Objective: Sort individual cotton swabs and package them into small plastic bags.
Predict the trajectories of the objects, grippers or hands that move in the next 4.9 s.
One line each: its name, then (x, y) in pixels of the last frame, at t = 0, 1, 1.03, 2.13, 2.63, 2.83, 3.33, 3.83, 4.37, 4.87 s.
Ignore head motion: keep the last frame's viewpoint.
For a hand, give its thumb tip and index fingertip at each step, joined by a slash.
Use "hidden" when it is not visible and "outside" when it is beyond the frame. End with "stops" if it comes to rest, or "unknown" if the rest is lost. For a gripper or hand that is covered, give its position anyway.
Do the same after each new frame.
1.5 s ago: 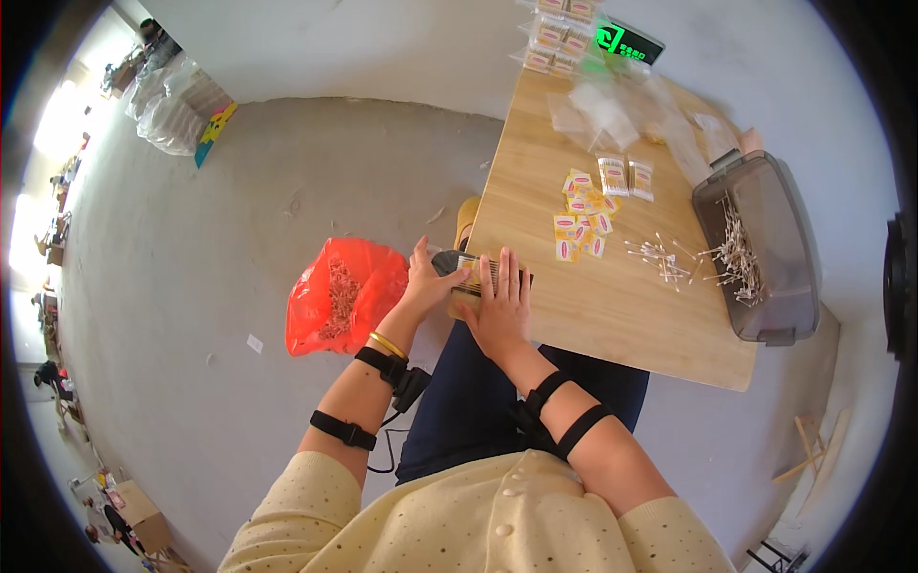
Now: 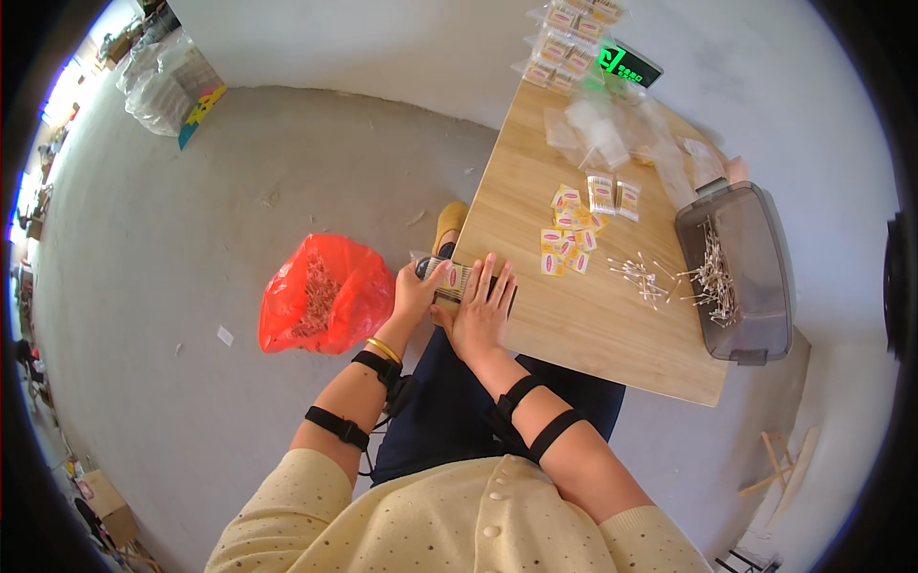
small bunch of cotton swabs: (643, 281) (643, 281) (643, 281) (642, 298) (628, 301) (626, 304) (630, 311) (633, 311) (630, 315) (631, 318)
left hand: (445, 263)/(439, 267) (551, 320)/(555, 279) (560, 324)/(567, 282) (600, 331)/(611, 288) (593, 338)/(609, 300) (590, 340)/(608, 303) (600, 338)/(609, 295) stops
right hand: (433, 308)/(482, 261) (635, 305)/(651, 280) (634, 304)/(650, 277) (625, 312)/(638, 293) (610, 294)/(615, 294) (620, 299)/(622, 301) (628, 304)/(631, 302) (636, 320)/(640, 318) (637, 317)/(639, 314) (630, 315)/(632, 313)

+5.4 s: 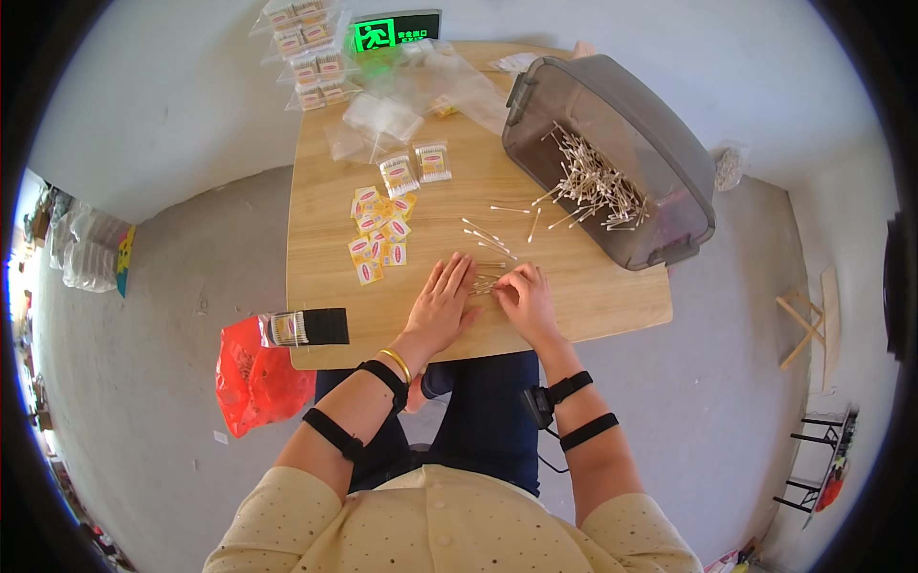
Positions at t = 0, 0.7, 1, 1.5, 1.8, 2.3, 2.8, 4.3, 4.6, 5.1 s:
small bunch of cotton swabs: (488, 281) (477, 278) (475, 282) (481, 286) (478, 289) (483, 285) (470, 287) stops
single cotton swab: hidden hidden hidden hidden hidden hidden hidden (474, 277) (435, 284) (264, 378)
left hand: (480, 310)/(471, 262) (464, 325)/(452, 277) (472, 325)/(454, 273) (476, 319)/(458, 268) (476, 317)/(463, 269) (480, 323)/(469, 271) (479, 318)/(451, 268) (466, 285)/(462, 283) (429, 292)/(437, 270) (265, 385)/(261, 363)
right hand: (497, 293)/(501, 285) (495, 272)/(491, 256) (495, 276)/(485, 264) (500, 294)/(510, 264) (489, 302)/(502, 270) (516, 308)/(527, 279) (469, 318)/(492, 270) (520, 299)/(532, 277) (522, 296)/(533, 274) (537, 287)/(543, 266)

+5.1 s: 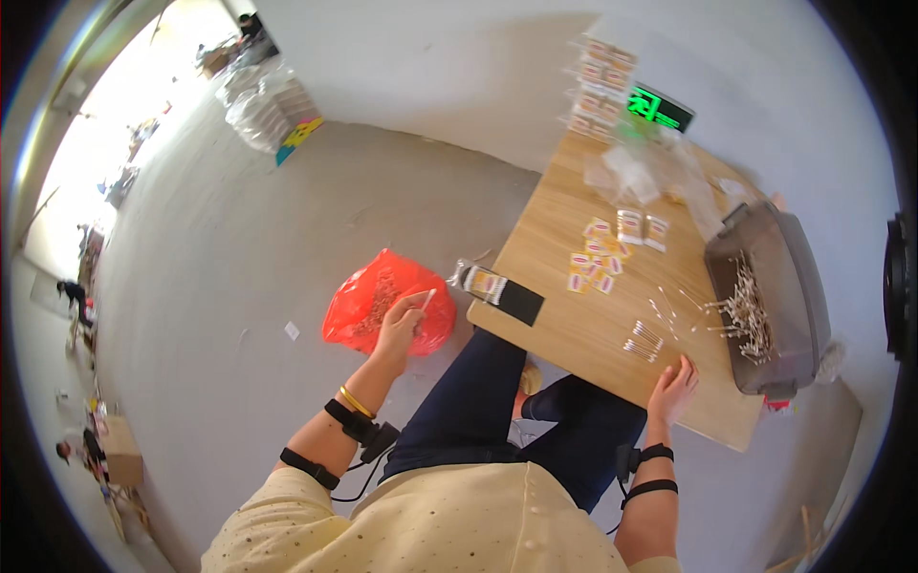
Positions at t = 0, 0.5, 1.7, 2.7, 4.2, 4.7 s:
left hand: (423, 314)/(429, 295) (380, 291)/(376, 283) (563, 361)/(569, 341) (568, 359)/(569, 341) stops
right hand: (671, 369)/(684, 356) (668, 367)/(683, 355) (638, 363)/(639, 358) (649, 346)/(645, 343) (649, 345)/(645, 342) (638, 365)/(633, 356)

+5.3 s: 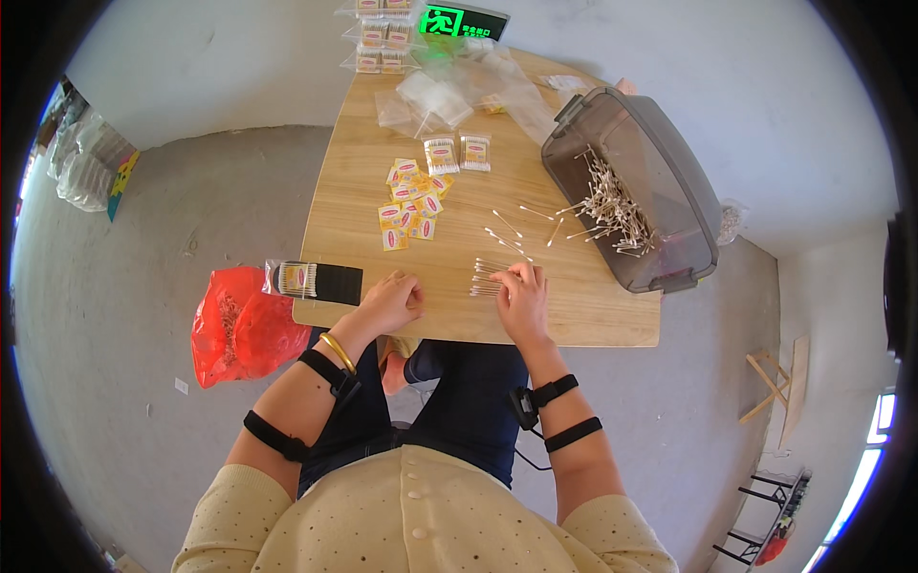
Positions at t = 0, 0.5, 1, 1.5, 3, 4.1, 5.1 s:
left hand: (421, 314)/(414, 299) (420, 314)/(415, 299) (420, 313)/(414, 300) (419, 313)/(414, 302) (478, 302)/(474, 256) (479, 309)/(460, 255) (436, 304)/(455, 286)
right hand: (505, 288)/(495, 281) (506, 285)/(498, 274) (517, 262)/(511, 254) (516, 249)/(509, 242) (463, 300)/(498, 258) (461, 297)/(492, 260) (456, 297)/(492, 259)

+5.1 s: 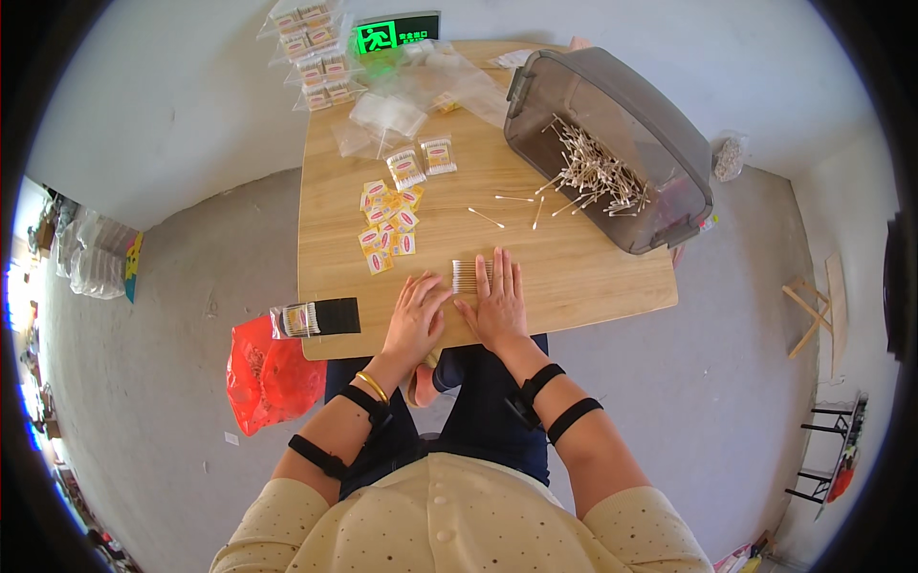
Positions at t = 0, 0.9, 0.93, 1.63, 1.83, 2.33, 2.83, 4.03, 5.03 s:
small clear swab bag with yellow label: (296, 321) (296, 321) (296, 321) (296, 321) (296, 321) (296, 321) (296, 321) (317, 318) (312, 318)
small bunch of cotton swabs: (472, 276) (470, 276) (470, 276) (470, 277) (469, 277) (469, 278) (470, 276) (350, 312) (336, 314)
left hand: (437, 314)/(450, 291) (444, 313)/(449, 282) (444, 312)/(449, 282) (449, 309)/(450, 277) (450, 306)/(449, 273) (452, 306)/(450, 269) (440, 301)/(428, 263) (299, 295)/(311, 313) (289, 297)/(292, 318)

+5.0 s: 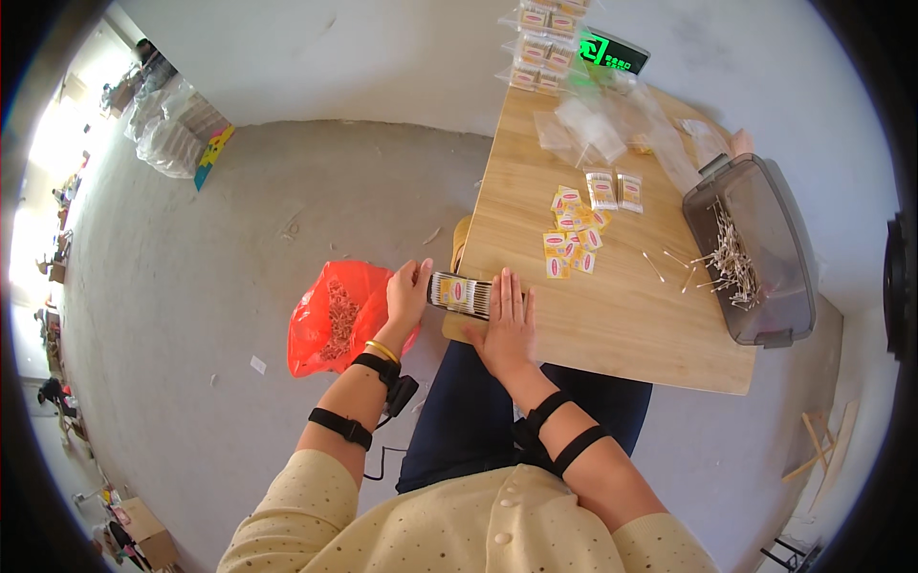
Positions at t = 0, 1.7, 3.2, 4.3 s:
left hand: (428, 259)/(417, 281) (589, 335)/(599, 302) (607, 330)/(627, 305) (592, 355)/(609, 314)
right hand: (465, 325)/(501, 278) (624, 289)/(625, 284) (653, 302)/(663, 287) (627, 314)/(632, 312)

